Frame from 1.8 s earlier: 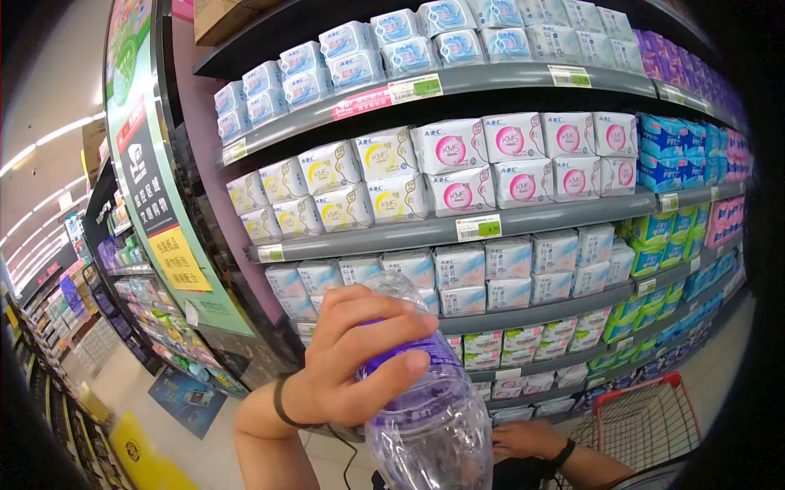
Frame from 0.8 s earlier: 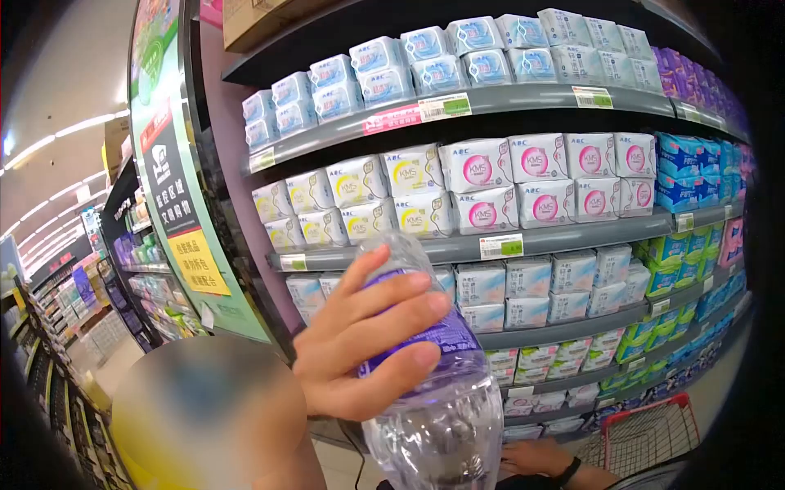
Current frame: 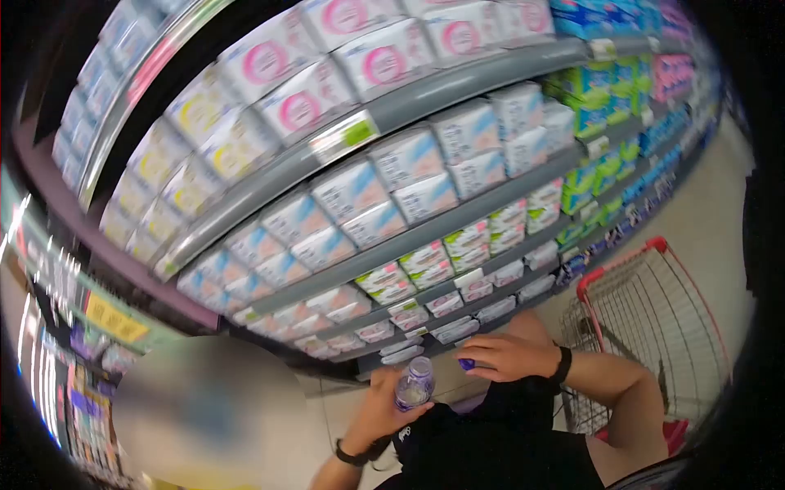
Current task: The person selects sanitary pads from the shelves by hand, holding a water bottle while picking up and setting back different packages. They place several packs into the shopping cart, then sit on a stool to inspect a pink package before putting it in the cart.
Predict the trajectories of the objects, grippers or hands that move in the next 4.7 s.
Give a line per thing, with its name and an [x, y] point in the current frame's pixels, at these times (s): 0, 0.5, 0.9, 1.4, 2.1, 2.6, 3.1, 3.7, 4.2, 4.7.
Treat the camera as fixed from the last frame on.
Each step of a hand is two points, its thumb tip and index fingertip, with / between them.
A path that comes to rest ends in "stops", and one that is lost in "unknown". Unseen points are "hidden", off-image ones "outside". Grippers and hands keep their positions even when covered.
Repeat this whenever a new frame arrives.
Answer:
clear water bottle with purple label: [415, 387] [455, 387] [459, 391] [457, 391] [457, 395] [459, 392] [458, 398] [464, 401] [460, 387] [437, 385]
purple bottle cap: [466, 364] [469, 366] [477, 375] [473, 373] [472, 372] [472, 372] [473, 380] hidden hidden [439, 377]
left hand: [427, 405]/[407, 373] [470, 402]/[454, 377] [471, 405]/[460, 380] [470, 404]/[458, 378] [469, 402]/[458, 375] [473, 405]/[459, 380] [470, 410]/[460, 383] [476, 413]/[465, 387] [473, 397]/[459, 375] [456, 387]/[444, 367]
right hand: [472, 375]/[457, 358] [476, 376]/[460, 363] [486, 383]/[479, 372] [482, 373]/[468, 369] [479, 370]/[470, 366] [481, 378]/[471, 367] [480, 388]/[472, 376] [478, 386]/[486, 373] [473, 368]/[488, 367] [464, 394]/[472, 386]

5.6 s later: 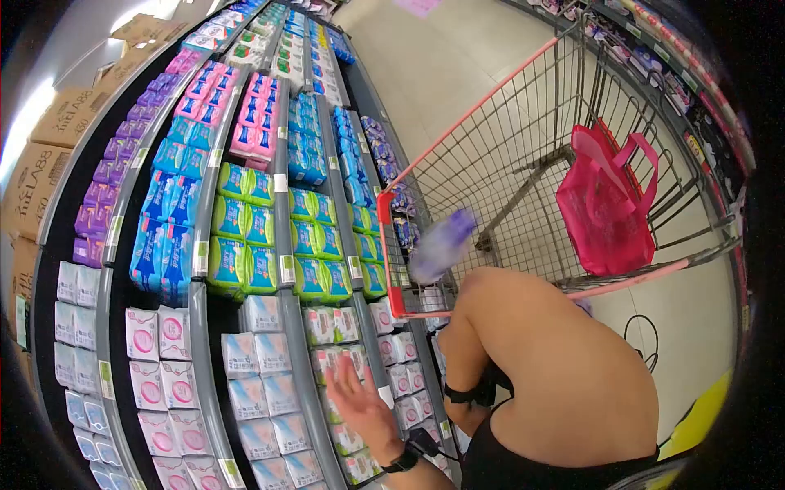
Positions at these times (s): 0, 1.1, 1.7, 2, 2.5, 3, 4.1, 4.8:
clear water bottle with purple label: [442, 245] hidden hidden hidden hidden hidden [467, 71] [467, 71]
purple bottle cap: [470, 214] hidden hidden hidden hidden hidden [455, 145] [455, 145]
wire shopping cart with red trim: [552, 184] [552, 184] [466, 256] [466, 270] [460, 276] [475, 273] [471, 177] [449, 157]
light purple plastic stool: hidden hidden [508, 410] [508, 410] [508, 410] [508, 410] [508, 410] [516, 391]
left hand: [364, 398]/[334, 373] [462, 443]/[458, 441] [463, 476]/[462, 474] [467, 476]/[466, 475] [487, 451]/[486, 448] [501, 419]/[493, 416] [524, 383]/[521, 379] [525, 387]/[520, 378]
right hand: [485, 425]/[475, 406] [410, 439]/[398, 439] [424, 319]/[408, 302] [427, 331]/[408, 318] [427, 326]/[395, 311] [428, 324]/[399, 312] [443, 314]/[432, 296] [412, 274]/[411, 266]

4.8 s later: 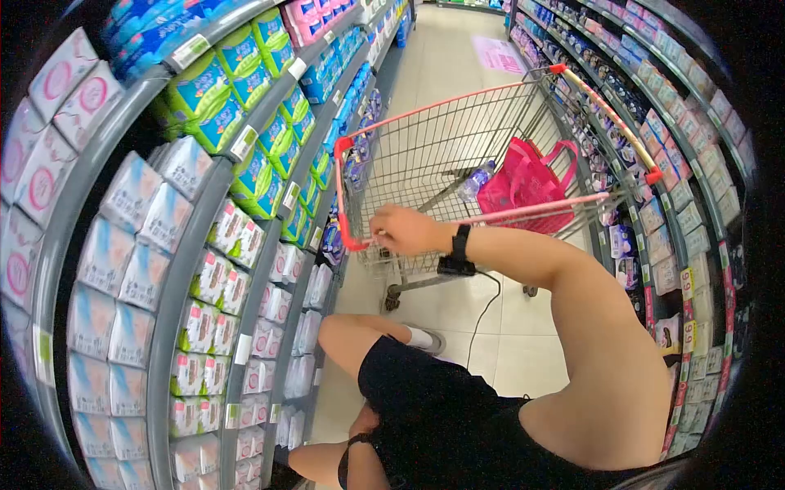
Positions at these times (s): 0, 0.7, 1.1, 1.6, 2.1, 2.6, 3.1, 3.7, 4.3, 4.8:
wire shopping cart with red trim: [478, 171] [478, 139] [475, 111] [453, 92] [451, 83] [464, 68] [465, 44] [444, 46] [440, 31] [451, 36]
light purple plastic stool: [376, 411] [389, 396] [385, 405] [384, 381] [405, 350] [424, 280] [462, 236] [431, 207] [442, 167] [426, 160]
left hand: [380, 411]/[376, 401] [393, 401]/[374, 393] [393, 400]/[380, 395] [398, 389]/[385, 384] [416, 365]/[395, 360] [456, 290]/[437, 288] [480, 246]/[453, 248] [450, 211]/[435, 214] [435, 166]/[425, 174] [429, 157]/[424, 156]
right hand: [377, 239]/[380, 230] [437, 162]/[457, 159] [433, 132]/[454, 133] [427, 112]/[449, 114] [427, 103]/[446, 106] [441, 99]/[456, 101] [424, 69]/[430, 78] [419, 66]/[428, 72] [418, 47]/[425, 53] [444, 49]/[448, 50]

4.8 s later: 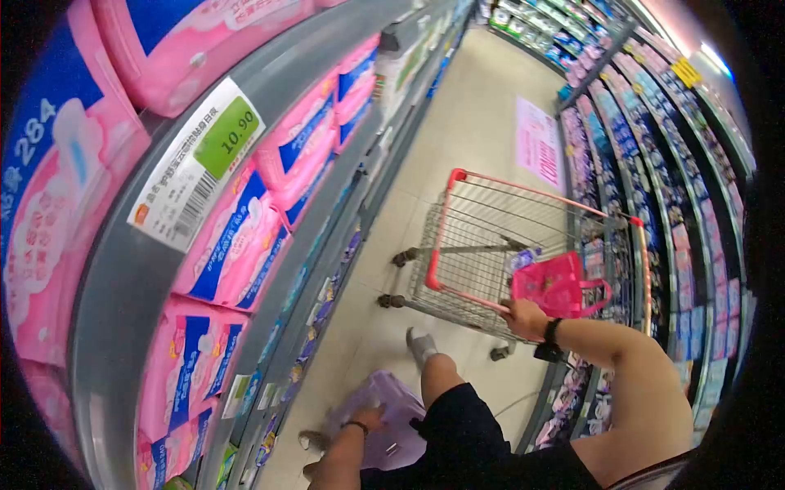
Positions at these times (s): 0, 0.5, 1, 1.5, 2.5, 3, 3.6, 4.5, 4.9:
wire shopping cart with red trim: [527, 260] [522, 247] [525, 239] [505, 240] [499, 237] [507, 235] stops
light purple plastic stool: [383, 423] [390, 408] [383, 402] [379, 405] [375, 404] [407, 441] stops
left hand: [388, 425]/[384, 402] [399, 423]/[391, 401] [394, 415]/[390, 394] [390, 418]/[386, 407] [388, 417]/[380, 404] [394, 446]/[381, 437] [457, 456]/[451, 437] [419, 480]/[402, 459] [422, 468]/[406, 456]
right hand: [500, 314]/[504, 311] [513, 307]/[514, 303] [513, 306]/[515, 302] [512, 280]/[514, 289] [493, 281]/[493, 285] [488, 287]/[496, 284] [483, 273]/[486, 265] [355, 95]/[380, 33] [345, 78]/[369, 37]

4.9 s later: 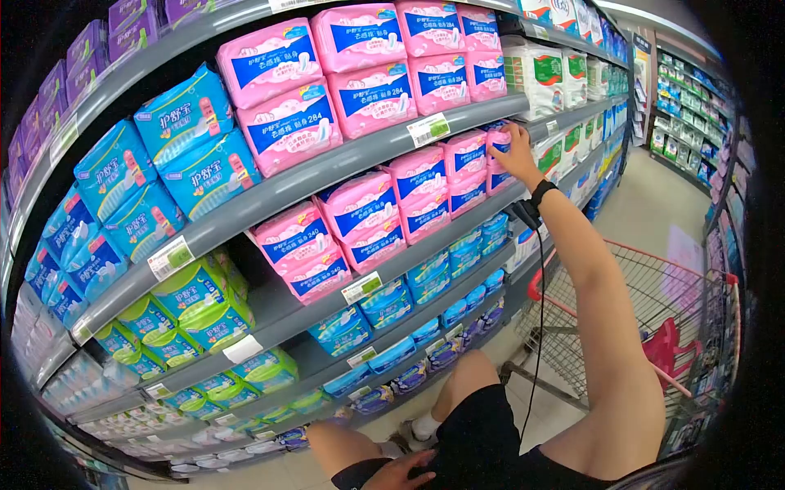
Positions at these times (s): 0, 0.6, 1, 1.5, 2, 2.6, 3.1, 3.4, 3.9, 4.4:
pink sanitary pad pack with blue label: [500, 141] [529, 212] [414, 433] [407, 456] [412, 461] [378, 470] [415, 426] [432, 426] [439, 446] [415, 436]
left hand: [432, 477]/[428, 456] [427, 471]/[428, 450] [416, 454]/[386, 420] [382, 466]/[373, 448] [383, 470]/[386, 458] [386, 483]/[353, 458] [454, 456]/[407, 429] [467, 448]/[443, 423] [431, 466]/[386, 441] [397, 470]/[363, 438]
right hand: [490, 148]/[502, 127] [540, 226]/[541, 215] [422, 417]/[400, 425] [416, 430]/[397, 451] [423, 475]/[405, 462] [418, 489]/[393, 442] [465, 423]/[442, 410] [474, 431]/[477, 388] [445, 425]/[414, 428] [408, 461]/[395, 415]

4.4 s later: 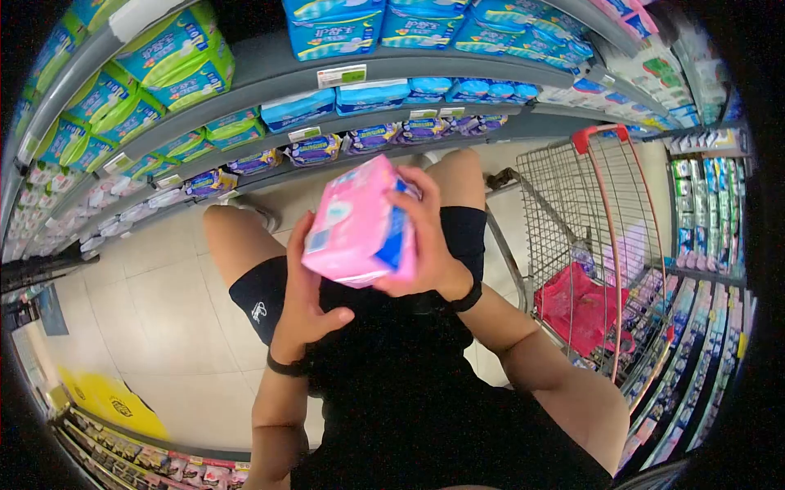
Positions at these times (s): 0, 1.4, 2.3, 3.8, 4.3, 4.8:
pink sanitary pad pack with blue label: [362, 224] [355, 233] [511, 150] [568, 214] stops
left hand: [359, 310]/[306, 216] [391, 290]/[351, 208] [359, 261]/[350, 231] [349, 260]/[360, 252] [378, 254]/[389, 243] [406, 286]/[396, 261]
right hand: [374, 288]/[385, 194] [407, 227]/[387, 204] [615, 184]/[594, 146] [413, 119]/[391, 128] [422, 132]/[409, 147] [478, 149]/[472, 156]

